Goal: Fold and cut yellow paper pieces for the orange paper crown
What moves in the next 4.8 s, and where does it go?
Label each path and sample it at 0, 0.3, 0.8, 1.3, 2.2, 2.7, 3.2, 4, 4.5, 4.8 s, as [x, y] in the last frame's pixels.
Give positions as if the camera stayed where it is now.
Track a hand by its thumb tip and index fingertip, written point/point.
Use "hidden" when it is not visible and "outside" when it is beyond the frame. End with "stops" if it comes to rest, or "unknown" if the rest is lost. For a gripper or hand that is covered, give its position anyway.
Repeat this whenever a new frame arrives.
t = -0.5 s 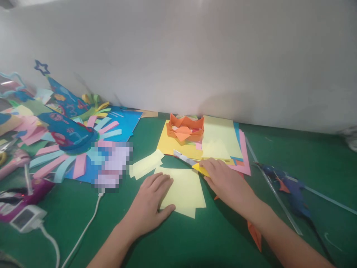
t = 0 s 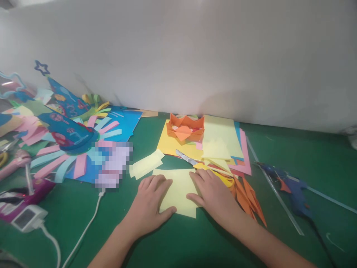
yellow paper sheet: [178, 191] [179, 191] [179, 189] [177, 188] [176, 188] [178, 180] [184, 194] [185, 202] stops
left hand: [173, 207]/[173, 183] [174, 205]/[173, 182] [170, 197]/[175, 181] [160, 197]/[170, 186] [163, 193]/[172, 192] [169, 182]/[169, 182] [189, 197]/[182, 176] [183, 186]/[183, 185] [181, 183]/[181, 182] [181, 183]/[180, 183]
right hand: [189, 192]/[191, 178] [189, 191]/[187, 180] [194, 192]/[189, 169] [188, 202]/[177, 200] [182, 206]/[174, 206] [193, 196]/[195, 171] [190, 183]/[193, 188] [186, 190]/[192, 198] [187, 188]/[190, 199] [187, 189]/[189, 200]

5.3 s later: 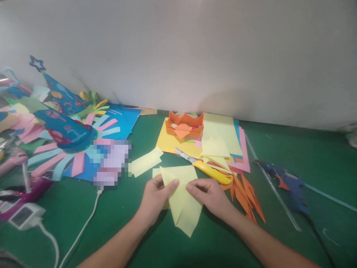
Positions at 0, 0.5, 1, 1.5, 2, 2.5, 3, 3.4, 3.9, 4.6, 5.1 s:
yellow paper sheet: [184, 201] [186, 206] [186, 206] [186, 207] [186, 206] [186, 205] [186, 204] [186, 202] [187, 200] [188, 194] [189, 192]
left hand: [179, 180]/[179, 179] [184, 185]/[183, 181] [171, 173]/[172, 178] [169, 170]/[171, 171] [168, 170]/[167, 170] [169, 173]/[162, 172] [172, 176]/[167, 176] [174, 180]/[171, 180] [177, 184]/[169, 181] [178, 189]/[171, 184] [181, 194]/[169, 189]
right hand: [186, 187]/[189, 199] [184, 189]/[188, 196] [184, 189]/[188, 196] [184, 190]/[189, 196] [184, 190]/[189, 197] [185, 188]/[190, 195] [185, 186]/[190, 194] [186, 184]/[191, 192] [188, 181]/[191, 189] [192, 177]/[196, 186] [193, 174]/[196, 184]

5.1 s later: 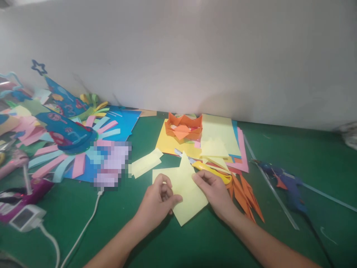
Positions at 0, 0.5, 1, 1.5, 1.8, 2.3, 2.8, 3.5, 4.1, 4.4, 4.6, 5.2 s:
yellow paper sheet: [189, 192] [183, 202] [181, 203] [181, 204] [181, 204] [180, 203] [181, 203] [184, 205] [181, 169] [182, 178] [177, 191] [175, 189]
left hand: [181, 194]/[169, 189] [168, 183]/[172, 185] [171, 187]/[173, 185] [171, 188]/[172, 183] [171, 194]/[172, 181] [172, 228]/[176, 181] [176, 193]/[174, 174] [175, 189]/[175, 175] [159, 167]/[158, 169] [162, 174]/[165, 176] [155, 170]/[163, 175] [168, 180]/[178, 180]
right hand: [193, 175]/[196, 184] [186, 184]/[187, 192] [185, 187]/[181, 177] [184, 187]/[177, 180] [184, 187]/[177, 179] [184, 187]/[177, 179] [185, 187]/[177, 180] [180, 192]/[180, 176] [192, 184]/[206, 156] [198, 183]/[200, 171] [193, 197]/[182, 198] [186, 199]/[179, 200]

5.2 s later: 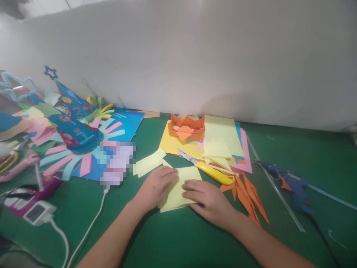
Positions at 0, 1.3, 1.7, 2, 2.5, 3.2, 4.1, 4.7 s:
yellow paper sheet: [178, 188] [182, 183] stops
left hand: [172, 179]/[181, 179] [175, 184]/[174, 185] [175, 186]/[175, 182] [174, 184]/[176, 186] [171, 185]/[178, 188] [168, 186]/[180, 190] [171, 186]/[181, 190] [174, 188]/[183, 188]
right hand: [189, 198]/[182, 199] [193, 185]/[188, 176] [194, 185]/[188, 175] [194, 185]/[187, 177] [194, 185]/[186, 187] stops

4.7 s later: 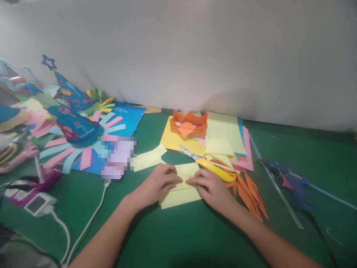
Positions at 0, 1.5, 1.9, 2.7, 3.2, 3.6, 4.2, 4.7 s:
yellow utility knife: [207, 164] [207, 164] [207, 164] [206, 164] [209, 177] [211, 183] [212, 185] [213, 190]
left hand: [175, 183]/[184, 183] [169, 181]/[182, 186] [171, 182]/[184, 185] [178, 191]/[186, 173] [175, 188]/[179, 192] [173, 189]/[176, 185] [172, 181]/[176, 183] [173, 180]/[176, 184]
right hand: [196, 181]/[186, 184] [186, 195]/[172, 195] [205, 190]/[191, 194] [213, 173]/[203, 162] [222, 179]/[209, 174] [211, 184]/[201, 177] [216, 184]/[201, 183] [220, 191]/[205, 188]

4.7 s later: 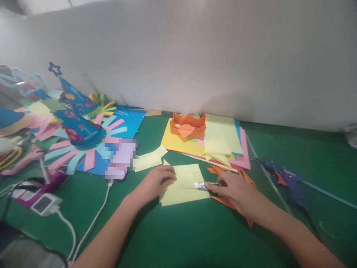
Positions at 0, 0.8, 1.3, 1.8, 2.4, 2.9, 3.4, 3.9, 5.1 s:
yellow utility knife: [212, 188] [212, 192] [209, 199] [202, 200] [196, 203] [208, 176] [210, 177] [210, 177] [219, 162]
yellow paper sheet: [186, 176] [185, 177] [186, 178] [185, 177] [185, 178] [186, 179] [188, 181] [221, 149] [218, 145]
yellow paper strip: hidden hidden hidden hidden hidden [168, 187] [168, 192] [156, 154] [156, 154]
folded orange paper diamond: [250, 222] hidden hidden hidden [222, 241] [221, 235] stops
left hand: [174, 179]/[177, 183] [172, 178]/[179, 183] [171, 178]/[179, 182] [171, 178]/[179, 183] [171, 178]/[180, 179] [176, 182]/[176, 176] [179, 175]/[179, 178] [149, 157]/[151, 151] [184, 199]/[183, 168]
right hand: [219, 189]/[205, 186] [216, 194]/[200, 189] [213, 199]/[197, 192] [207, 201]/[191, 194] [199, 201]/[185, 199] [213, 177]/[206, 170] [199, 186]/[199, 188] [231, 160]/[222, 154] [216, 166]/[211, 160]

